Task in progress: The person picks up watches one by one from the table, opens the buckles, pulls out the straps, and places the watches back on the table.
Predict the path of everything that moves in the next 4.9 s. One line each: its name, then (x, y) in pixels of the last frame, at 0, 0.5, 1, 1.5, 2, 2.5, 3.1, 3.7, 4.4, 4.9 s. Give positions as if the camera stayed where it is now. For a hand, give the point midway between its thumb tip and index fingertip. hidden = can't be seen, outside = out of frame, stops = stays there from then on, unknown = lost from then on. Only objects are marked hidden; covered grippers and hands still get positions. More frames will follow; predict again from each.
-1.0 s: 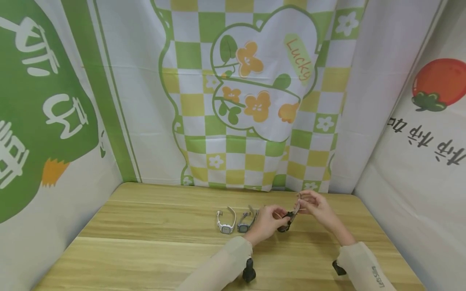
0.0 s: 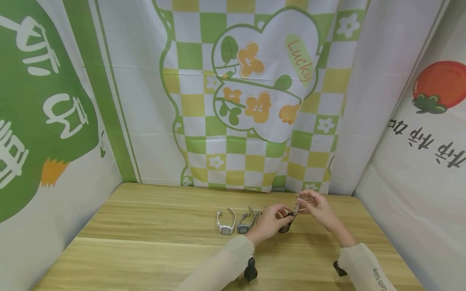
right hand: (290, 197) (291, 197) (291, 197) (291, 197) (291, 197) (289, 199) (288, 201) (288, 201) (288, 206) (284, 212)

